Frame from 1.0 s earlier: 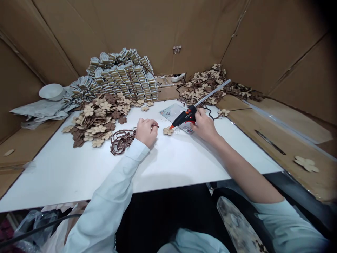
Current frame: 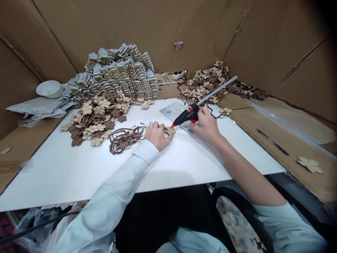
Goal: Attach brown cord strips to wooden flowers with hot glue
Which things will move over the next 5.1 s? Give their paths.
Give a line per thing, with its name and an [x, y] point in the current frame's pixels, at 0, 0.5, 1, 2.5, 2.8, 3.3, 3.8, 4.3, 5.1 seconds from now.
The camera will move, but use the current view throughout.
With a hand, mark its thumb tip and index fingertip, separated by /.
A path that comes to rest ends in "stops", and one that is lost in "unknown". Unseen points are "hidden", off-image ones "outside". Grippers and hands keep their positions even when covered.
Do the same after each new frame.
black hot glue gun: [188, 115] [189, 115] [188, 116] [206, 112] [216, 114] stops
brown cord strip: hidden hidden hidden [150, 127] [154, 128] [154, 128] [161, 120] [160, 121] [161, 124]
left hand: [173, 134]/[165, 130] [173, 134]/[165, 130] [173, 135]/[165, 130] [147, 114]/[145, 110] [137, 108]/[148, 107] [144, 109]/[151, 107] [160, 124]/[160, 123] [158, 124]/[159, 124] [158, 127]/[162, 125]
right hand: [191, 123]/[193, 115] [192, 123]/[194, 115] [191, 123]/[194, 116] [200, 120]/[210, 112] [200, 117]/[202, 111] [154, 124]/[156, 126] [162, 118]/[163, 119] [161, 125]/[159, 124] [165, 123]/[161, 124]

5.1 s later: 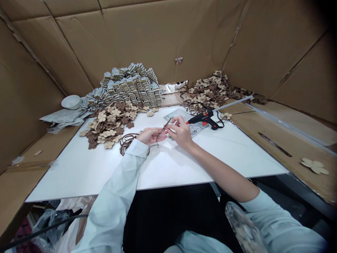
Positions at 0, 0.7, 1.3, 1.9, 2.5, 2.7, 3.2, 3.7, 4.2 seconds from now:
brown cord strip: [164, 129] [161, 138] [166, 137] [169, 135] [169, 135] [169, 135] [170, 137] [169, 141] [166, 141]
left hand: [162, 131]/[165, 130] [164, 134]/[164, 130] [171, 141]/[170, 139] [172, 144]/[172, 140] [173, 145]/[173, 141] [174, 142]/[174, 138] [173, 134]/[170, 132] [172, 135]/[172, 135] [171, 135]/[170, 136]

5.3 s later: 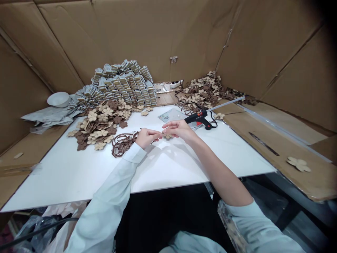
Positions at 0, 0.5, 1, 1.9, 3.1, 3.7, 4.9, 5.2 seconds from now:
right hand: [164, 132]/[163, 129] [171, 137]/[171, 136] [163, 134]/[169, 132] [164, 130]/[165, 128] [162, 132]/[162, 131] [162, 135]/[165, 130] [164, 134]/[167, 128] [164, 134]/[167, 128]

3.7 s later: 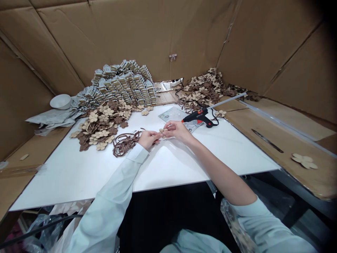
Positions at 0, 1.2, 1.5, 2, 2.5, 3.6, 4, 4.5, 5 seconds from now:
right hand: [163, 134]/[165, 129] [164, 133]/[167, 127] [164, 133]/[167, 127] [166, 132]/[170, 126] [167, 132]/[170, 126] [166, 137]/[164, 120] [165, 133]/[166, 120] [165, 132]/[166, 122] [165, 134]/[168, 116]

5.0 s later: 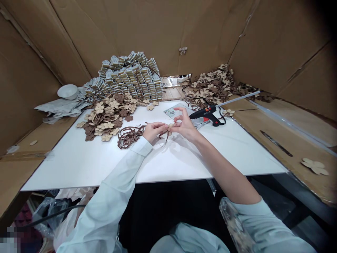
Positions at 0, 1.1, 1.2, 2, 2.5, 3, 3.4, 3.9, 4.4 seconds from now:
left hand: [170, 126]/[169, 127] [168, 127]/[167, 127] [169, 127]/[168, 128] [174, 135]/[168, 128] [172, 134]/[167, 126] [172, 135]/[168, 128] [171, 125]/[172, 131] [168, 124]/[166, 128] [164, 119]/[165, 125]
right hand: [170, 129]/[175, 111] [168, 130]/[168, 121] [168, 131]/[168, 121] [169, 126]/[171, 118] [169, 126]/[171, 118] [167, 125]/[170, 121] [165, 129]/[167, 122] [164, 130]/[164, 121] [163, 132]/[163, 123]

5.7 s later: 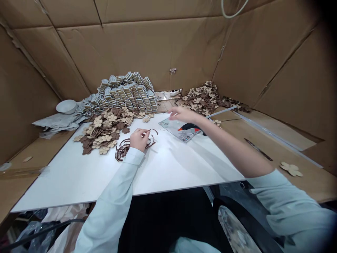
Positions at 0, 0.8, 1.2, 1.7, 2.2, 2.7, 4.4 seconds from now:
brown cord strip: [153, 131] [163, 122] [159, 131] [154, 137] [153, 148] [152, 147] [148, 151]
left hand: [149, 131]/[149, 132] [139, 136]/[139, 136] [140, 129]/[137, 125] [156, 120]/[152, 115] [160, 139]/[161, 136] [140, 119]/[142, 113] [144, 126]/[144, 123]
right hand: [168, 121]/[167, 116] [172, 117]/[171, 119] [164, 124]/[163, 126] [160, 132]/[157, 132] [157, 138]/[153, 138] [155, 141]/[150, 141] [150, 148]/[146, 149]

